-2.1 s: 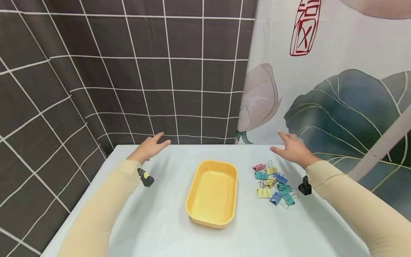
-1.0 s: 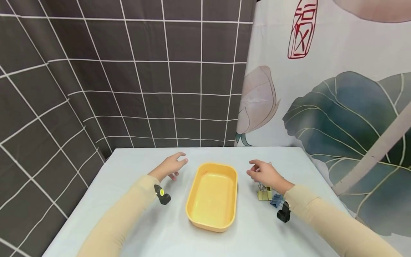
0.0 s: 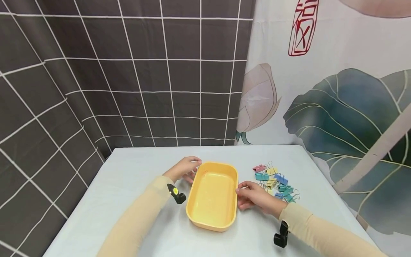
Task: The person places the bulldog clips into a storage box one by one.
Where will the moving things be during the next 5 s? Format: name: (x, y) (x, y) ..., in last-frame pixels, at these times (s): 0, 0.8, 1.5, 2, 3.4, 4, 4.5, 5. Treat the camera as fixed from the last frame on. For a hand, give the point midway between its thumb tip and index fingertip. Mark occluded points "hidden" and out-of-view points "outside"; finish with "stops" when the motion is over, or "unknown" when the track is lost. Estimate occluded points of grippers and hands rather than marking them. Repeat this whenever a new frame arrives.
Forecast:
yellow plastic storage box: (213, 196) (214, 193) (215, 180) (216, 174) (216, 171) stops
left hand: (204, 163) (204, 166) (203, 158) (203, 152) (200, 160) (199, 166) stops
right hand: (239, 191) (239, 186) (237, 172) (237, 165) (237, 161) (237, 161) (237, 161) (241, 155)

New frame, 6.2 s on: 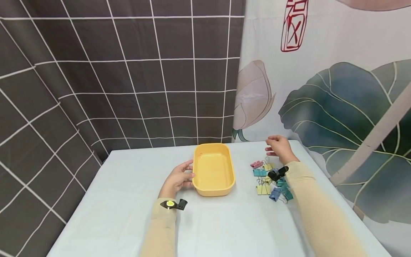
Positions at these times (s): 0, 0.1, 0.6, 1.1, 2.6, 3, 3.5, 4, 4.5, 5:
yellow bulldog clip: (268, 167) (268, 167) (268, 167) (268, 167) (268, 163) (264, 157) (260, 153) (247, 151) (239, 151) (231, 150)
right hand: (272, 138) (273, 139) (278, 146) (276, 151) (272, 149) (268, 144) (262, 140) (250, 138) (241, 138) (232, 137)

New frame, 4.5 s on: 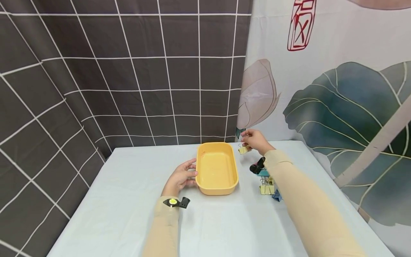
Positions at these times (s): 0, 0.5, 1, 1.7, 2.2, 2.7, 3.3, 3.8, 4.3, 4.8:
yellow bulldog clip: (243, 150) (235, 149) (226, 152) (224, 155) (222, 160) stops
right hand: (245, 137) (236, 137) (226, 140) (224, 143) (225, 142) (238, 138) (258, 141) (264, 145) (268, 151) (269, 158)

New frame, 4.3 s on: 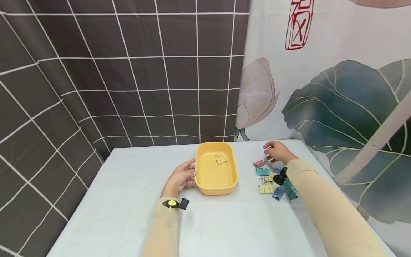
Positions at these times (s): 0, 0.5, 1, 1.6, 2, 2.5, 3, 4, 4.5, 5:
pink bulldog clip: (259, 163) (259, 163) (259, 164) (259, 164) (257, 159) (256, 155) (257, 151) (250, 145) (240, 146) (229, 145)
teal bulldog clip: (262, 171) (262, 171) (262, 171) (262, 171) (262, 169) (260, 166) (260, 164) stops
right hand: (267, 150) (268, 157) (268, 158) (266, 159) (267, 156) (266, 153) (267, 149) (259, 140) (249, 140) (236, 141)

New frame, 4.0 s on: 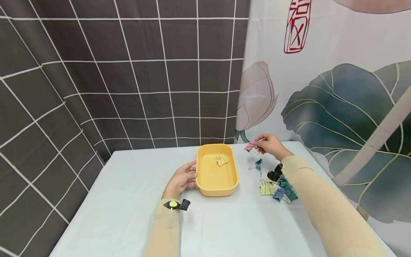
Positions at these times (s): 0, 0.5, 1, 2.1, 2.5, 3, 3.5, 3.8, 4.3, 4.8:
pink bulldog clip: (250, 146) (240, 147) (229, 146) (213, 150) (211, 152) (210, 155) (210, 156) (211, 159) stops
right hand: (259, 142) (249, 141) (237, 142) (221, 146) (219, 148) (217, 151) (217, 152) (217, 153) (223, 147) (236, 139)

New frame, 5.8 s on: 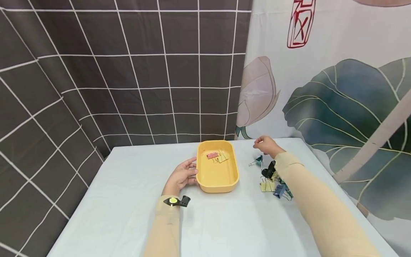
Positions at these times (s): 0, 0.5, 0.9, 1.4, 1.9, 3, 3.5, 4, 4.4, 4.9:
teal bulldog clip: (259, 160) (259, 160) (259, 160) (259, 161) (259, 161) (254, 153) (247, 147) (241, 143) (235, 143) (231, 145)
right hand: (258, 146) (261, 152) (261, 152) (260, 154) (261, 155) (256, 146) (250, 141) (244, 136) (239, 137) (233, 138)

